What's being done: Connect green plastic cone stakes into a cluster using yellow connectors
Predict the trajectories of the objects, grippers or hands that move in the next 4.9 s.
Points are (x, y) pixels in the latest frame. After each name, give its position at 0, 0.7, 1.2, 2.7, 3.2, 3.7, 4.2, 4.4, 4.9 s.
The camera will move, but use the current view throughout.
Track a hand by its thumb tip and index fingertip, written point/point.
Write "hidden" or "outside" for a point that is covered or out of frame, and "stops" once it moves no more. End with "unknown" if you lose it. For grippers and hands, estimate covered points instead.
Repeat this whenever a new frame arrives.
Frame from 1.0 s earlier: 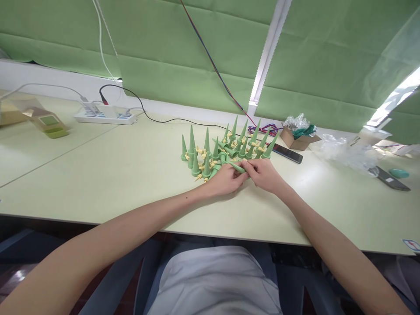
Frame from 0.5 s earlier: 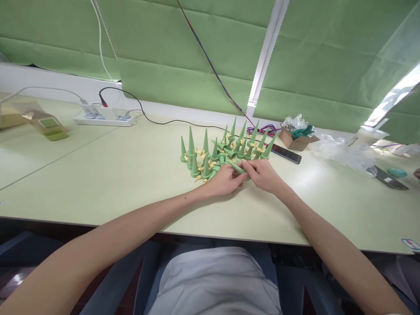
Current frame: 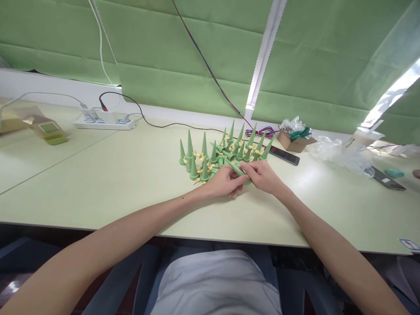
left hand: (254, 178)/(239, 193) (254, 176)/(240, 193) (252, 177)/(238, 192) (246, 177)/(231, 185) (247, 177)/(232, 186) (247, 176)/(242, 182) (246, 176)/(234, 185) stops

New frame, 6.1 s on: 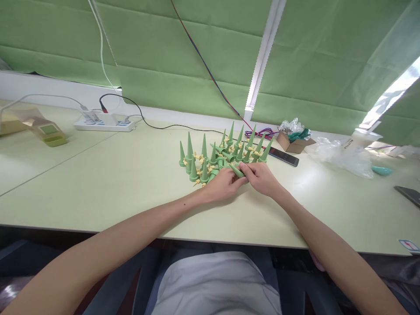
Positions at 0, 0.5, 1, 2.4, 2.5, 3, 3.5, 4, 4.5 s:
left hand: (247, 178)/(233, 186) (247, 175)/(239, 183) (249, 175)/(235, 180) (246, 176)/(239, 180) (245, 176)/(242, 180) (248, 177)/(239, 181) (254, 177)/(244, 177) (255, 176)/(243, 176) (250, 176)/(241, 181)

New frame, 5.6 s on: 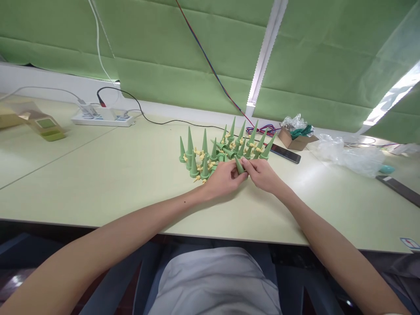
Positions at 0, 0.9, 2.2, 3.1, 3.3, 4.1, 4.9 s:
left hand: (248, 174)/(237, 179) (247, 176)/(237, 182) (248, 179)/(238, 184) (247, 179)/(239, 184) (247, 177)/(239, 182) (248, 177)/(239, 181) (248, 177)/(248, 180)

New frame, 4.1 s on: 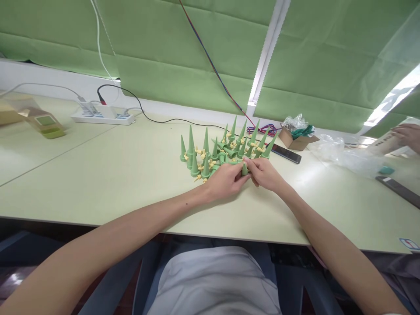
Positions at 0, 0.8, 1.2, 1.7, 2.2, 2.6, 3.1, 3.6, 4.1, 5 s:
green plastic cone stake: (245, 169) (245, 170) (244, 170) (244, 172) (243, 175) (244, 176) (245, 178) (247, 175) (246, 169) (255, 169)
left hand: (249, 176)/(240, 181) (249, 177)/(249, 179) (249, 177)/(251, 178) (249, 178)/(251, 177) (249, 182)/(244, 182) (249, 182)/(247, 183) (249, 183)/(247, 184) (246, 179)/(247, 181) (249, 173)/(251, 173) (257, 159)/(247, 178)
right hand: (242, 156)/(254, 179) (241, 156)/(255, 179) (241, 156)/(253, 178) (242, 157)/(256, 174) (243, 164)/(254, 178) (243, 165)/(255, 179) (244, 166)/(257, 178) (241, 160)/(257, 176) (244, 153)/(259, 172) (261, 145)/(262, 167)

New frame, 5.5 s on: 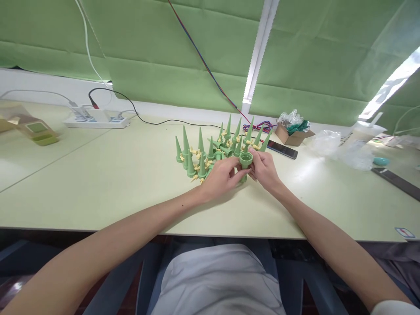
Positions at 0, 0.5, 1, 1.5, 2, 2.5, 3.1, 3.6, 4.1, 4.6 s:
green plastic cone stake: (245, 162) (243, 156) (239, 161) (240, 163) (241, 157) (244, 150) (244, 157) (247, 165) (242, 157) (239, 153)
left hand: (248, 170)/(240, 175) (250, 162)/(238, 159) (243, 149)/(241, 169) (246, 156)/(237, 167) (244, 162)/(241, 161) (240, 157)/(236, 154) (243, 151)/(241, 175) (250, 160)/(239, 172) (244, 162)/(242, 160) (249, 162)/(239, 151)

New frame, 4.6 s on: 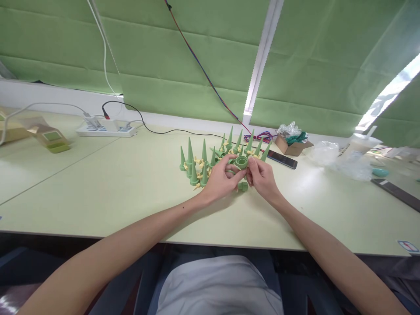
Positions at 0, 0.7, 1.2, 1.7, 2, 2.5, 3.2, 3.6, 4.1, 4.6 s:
green plastic cone stake: (241, 163) (240, 166) (241, 168) (240, 170) (241, 171) (240, 173) (240, 171) (239, 168) (241, 165) (241, 162)
left hand: (250, 172)/(241, 160) (244, 164)/(241, 182) (245, 162)/(245, 183) (243, 161)/(246, 185) (244, 162)/(239, 186) (243, 161)/(238, 183) (246, 167)/(235, 183) (246, 167)/(238, 174) (246, 170)/(241, 175) (246, 167)/(239, 161)

